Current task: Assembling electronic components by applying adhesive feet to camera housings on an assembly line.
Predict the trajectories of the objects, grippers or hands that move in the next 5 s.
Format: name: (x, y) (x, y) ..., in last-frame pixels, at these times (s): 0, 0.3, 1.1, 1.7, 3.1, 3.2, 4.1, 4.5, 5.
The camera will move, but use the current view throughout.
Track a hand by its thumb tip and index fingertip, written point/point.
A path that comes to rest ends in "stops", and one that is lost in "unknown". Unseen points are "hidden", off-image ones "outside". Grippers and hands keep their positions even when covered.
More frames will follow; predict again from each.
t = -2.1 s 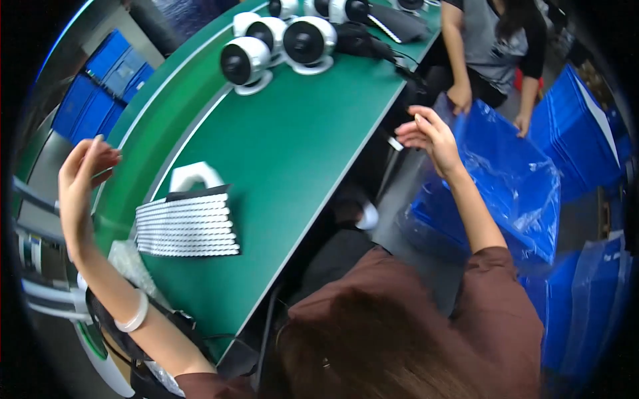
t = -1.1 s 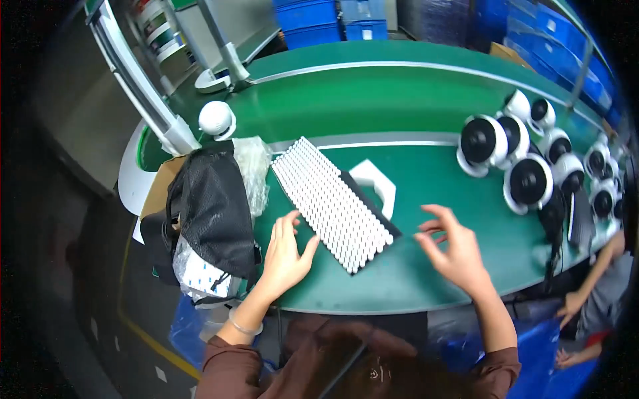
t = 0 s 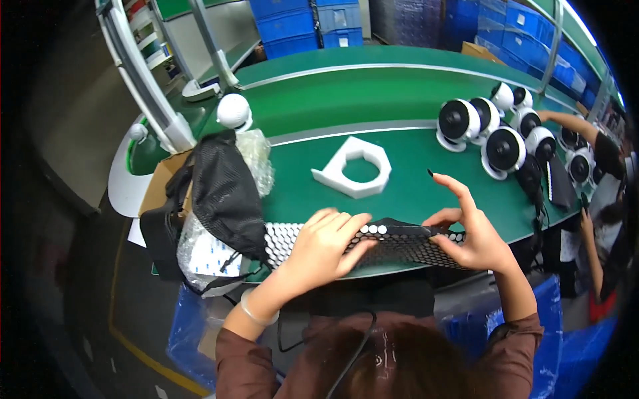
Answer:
sheet of round adhesive feet: (374, 244) (382, 250) (376, 261) (351, 211) (367, 233) (371, 231) (364, 248) (363, 243) (365, 238)
white round camera housing: (234, 112) (234, 112) (258, 109) (359, 121) (376, 148) (376, 146) (370, 159) stops
small black adhesive foot: (430, 173) (414, 142) (389, 112) (374, 96) (383, 112) (389, 108) (417, 105) (416, 110) (389, 160)
left hand: (369, 246)/(367, 215) (380, 230)/(372, 224) (369, 247)/(368, 236) (349, 196)/(323, 167) (363, 202)/(339, 163) (369, 202)/(342, 160) (363, 215)/(338, 179) (366, 215)/(343, 185) (360, 201)/(351, 194)
right hand: (436, 240)/(437, 175) (425, 186)/(417, 145) (264, 132)/(246, 100) (375, 108)/(379, 101) (399, 132)/(384, 120) (398, 130)/(391, 118) (387, 172)/(413, 109) (395, 171)/(418, 119) (400, 162)/(401, 157)

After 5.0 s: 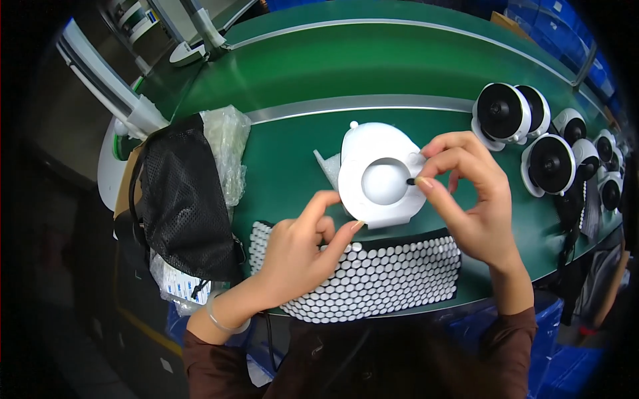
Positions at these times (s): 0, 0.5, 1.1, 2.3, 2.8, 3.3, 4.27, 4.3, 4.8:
sheet of round adhesive feet: (359, 276) (365, 286) (363, 284) (361, 286) (376, 294) (376, 298) (382, 280) (383, 277) (380, 267)
small black adhesive foot: (410, 182) (377, 212) (372, 214) stops
small black adhesive foot: hidden hidden hidden hidden (389, 268) hidden hidden hidden (423, 208)
left hand: (357, 228)/(345, 214) (373, 226)/(374, 212) (373, 227)/(373, 218) (359, 245)/(339, 240) (375, 277)/(376, 266) (373, 272)/(375, 266) (363, 256)/(364, 250) (362, 255)/(364, 248) (365, 245)/(368, 235)
right hand: (426, 184)/(429, 177) (398, 211)/(395, 207) (396, 213)/(393, 210) (397, 266)/(397, 246) (404, 278)/(402, 266) (401, 273)/(403, 266) (427, 252)/(432, 244) (434, 241)/(438, 233) (430, 206)/(432, 201)

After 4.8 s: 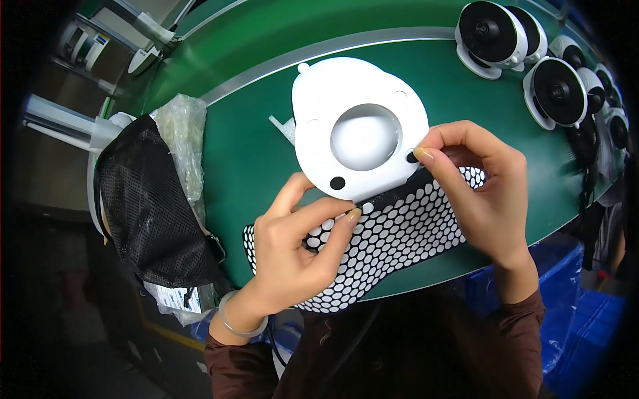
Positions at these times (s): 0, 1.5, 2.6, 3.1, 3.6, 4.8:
sheet of round adhesive feet: (371, 242) (388, 286) (393, 279) (391, 278) (372, 244) (370, 277)
small black adhesive foot: hidden (395, 251) (399, 240) (405, 176) (405, 109) (412, 105)
left hand: (347, 217)/(350, 204) (374, 250)/(378, 248) (374, 243)/(374, 244) (369, 241)/(370, 240) (348, 219)/(349, 211) (350, 252)/(362, 245)
right hand: (423, 154)/(425, 147) (416, 255)/(417, 246) (419, 241)/(421, 233) (417, 249)/(415, 243) (415, 103)/(415, 101) (402, 255)/(396, 239)

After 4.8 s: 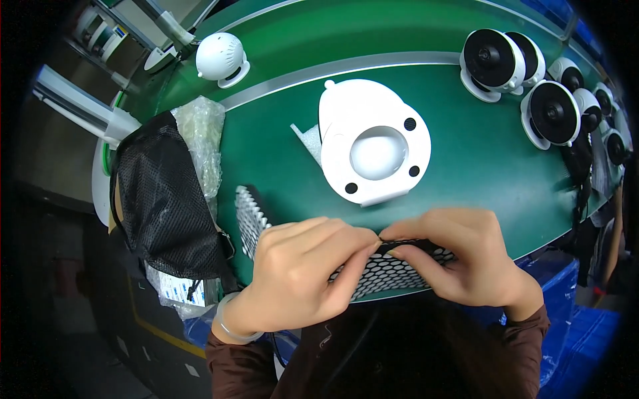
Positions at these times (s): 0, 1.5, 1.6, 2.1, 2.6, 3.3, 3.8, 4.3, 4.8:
sheet of round adhesive feet: (374, 271) (373, 277) (372, 276) (363, 270) (355, 253) (353, 264) (351, 252) (346, 262) (349, 270)
white round camera housing: (373, 143) (373, 143) (373, 143) (373, 143) (360, 142) (317, 156) (292, 143) (256, 19) (293, 21)
small black adhesive foot: (351, 188) (351, 188) (351, 188) (351, 188) (351, 188) (351, 188) (356, 192) (280, 45) hidden
small black adhesive foot: (414, 171) (414, 171) (414, 171) (414, 171) (414, 171) (414, 171) (419, 173) (346, 61) hidden
small black adhesive foot: (409, 124) (409, 124) (409, 124) (409, 124) (409, 124) (409, 124) (386, 61) (366, 21) hidden
small black adhesive foot: hidden (384, 231) (381, 229) (371, 185) (357, 137) (350, 141) (345, 146) (298, 8) hidden
left hand: (358, 249)/(369, 242) (359, 232)/(363, 228) (357, 232)/(361, 228) (352, 229)/(354, 223) (351, 220)/(355, 213) (350, 219)/(355, 212) (344, 218)/(344, 214) (351, 224)/(353, 219) (361, 228)/(361, 230)
right hand: (403, 253)/(399, 238) (401, 230)/(407, 224) (402, 229)/(405, 222) (405, 226)/(398, 219) (381, 130)/(379, 121) (374, 130)/(378, 125) (356, 142)/(350, 124) (304, 22)/(312, 16) (349, 47)/(331, 51)

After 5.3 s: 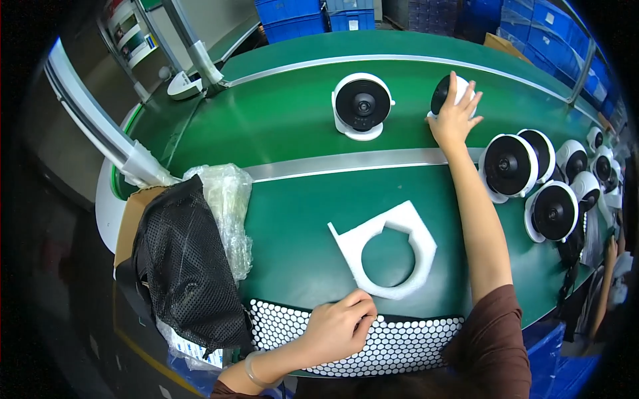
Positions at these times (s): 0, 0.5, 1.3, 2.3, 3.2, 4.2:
sheet of round adhesive feet: (369, 344) (360, 327) (367, 345) (388, 367) (393, 371) (374, 351)
white round camera housing: (451, 100) (445, 171) (386, 238) (405, 272) stops
small black adhesive foot: hidden hidden hidden hidden (411, 349) (387, 306)
left hand: (372, 318)/(372, 318) (357, 304)/(358, 302) (376, 319)/(376, 318) (388, 353)/(392, 348) (397, 347)/(394, 346) (383, 325)/(384, 321)
right hand: (438, 116)/(455, 74) (451, 153)/(456, 106) (392, 258)/(380, 175) (416, 354)/(418, 346) (422, 348)/(427, 346) (403, 301)/(405, 297)

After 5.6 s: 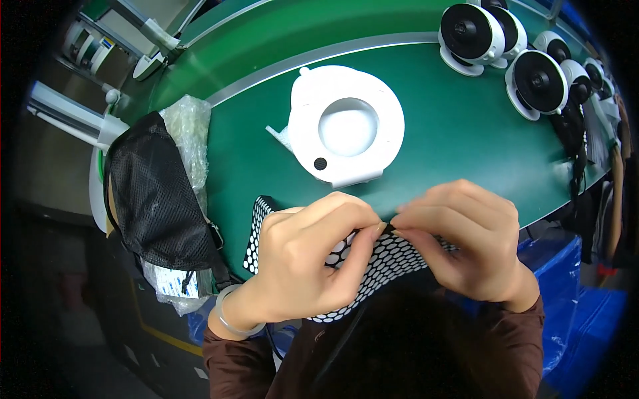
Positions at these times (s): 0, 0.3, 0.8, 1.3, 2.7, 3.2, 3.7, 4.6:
sheet of round adhesive feet: (379, 261) (384, 259) (379, 245) (369, 241) (362, 261) (373, 259) (369, 253) (352, 247)
small black adhesive foot: (389, 228) (394, 223) (390, 212) hidden (387, 147) stops
small black adhesive foot: hidden hidden hidden hidden hidden (379, 224) (375, 217) (360, 210)
left hand: (367, 229)/(368, 226) (373, 224)/(374, 221) (364, 213)/(370, 210) (356, 211)/(356, 207) (345, 235)/(350, 227) (348, 229)/(356, 225) (352, 217)/(357, 214) (334, 214)/(336, 208)
right hand: (411, 229)/(409, 218) (413, 225)/(417, 214) (408, 213)/(411, 202) (406, 210)/(405, 201) (390, 236)/(390, 216) (397, 225)/(401, 213) (402, 221)/(402, 210) (385, 217)/(381, 199)

